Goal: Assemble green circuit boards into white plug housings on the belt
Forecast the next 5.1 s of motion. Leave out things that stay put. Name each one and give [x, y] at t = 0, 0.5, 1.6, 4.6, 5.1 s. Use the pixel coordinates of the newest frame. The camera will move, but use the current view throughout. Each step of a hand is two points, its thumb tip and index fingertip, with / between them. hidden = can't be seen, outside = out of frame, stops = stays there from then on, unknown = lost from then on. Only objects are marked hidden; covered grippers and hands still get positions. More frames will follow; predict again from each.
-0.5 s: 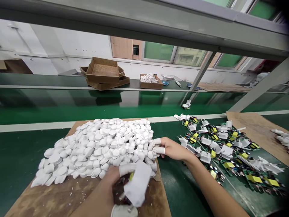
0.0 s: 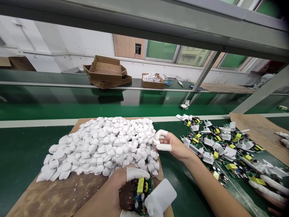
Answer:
green circuit board with white plug: [147, 194] [147, 196] [148, 205] [125, 175] [82, 107]
small white plastic cap: [156, 142] [170, 181] hidden [132, 164] hidden
left hand: [143, 206]/[149, 174] outside/[152, 173] outside/[130, 148] [130, 182]/[117, 152] [99, 106]/[86, 95]
right hand: [156, 148]/[157, 141] [181, 184]/[169, 191] [156, 203]/[132, 182] [151, 165]/[131, 158] [137, 180]/[133, 169]

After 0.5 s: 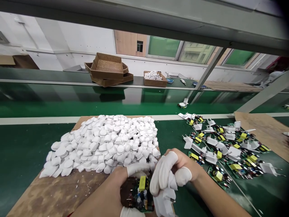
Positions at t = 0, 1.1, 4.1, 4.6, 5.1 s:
green circuit board with white plug: [148, 194] [149, 203] [126, 172] [84, 105] [81, 106]
small white plastic cap: [172, 181] hidden [133, 163] hidden hidden
left hand: outside/[153, 172] outside/[131, 147] [131, 181]/[118, 150] [100, 104]/[87, 92] [117, 101]/[113, 105]
right hand: [184, 185]/[171, 191] [158, 203]/[133, 181] [152, 165]/[132, 157] [138, 178]/[134, 167] [136, 174]/[134, 166]

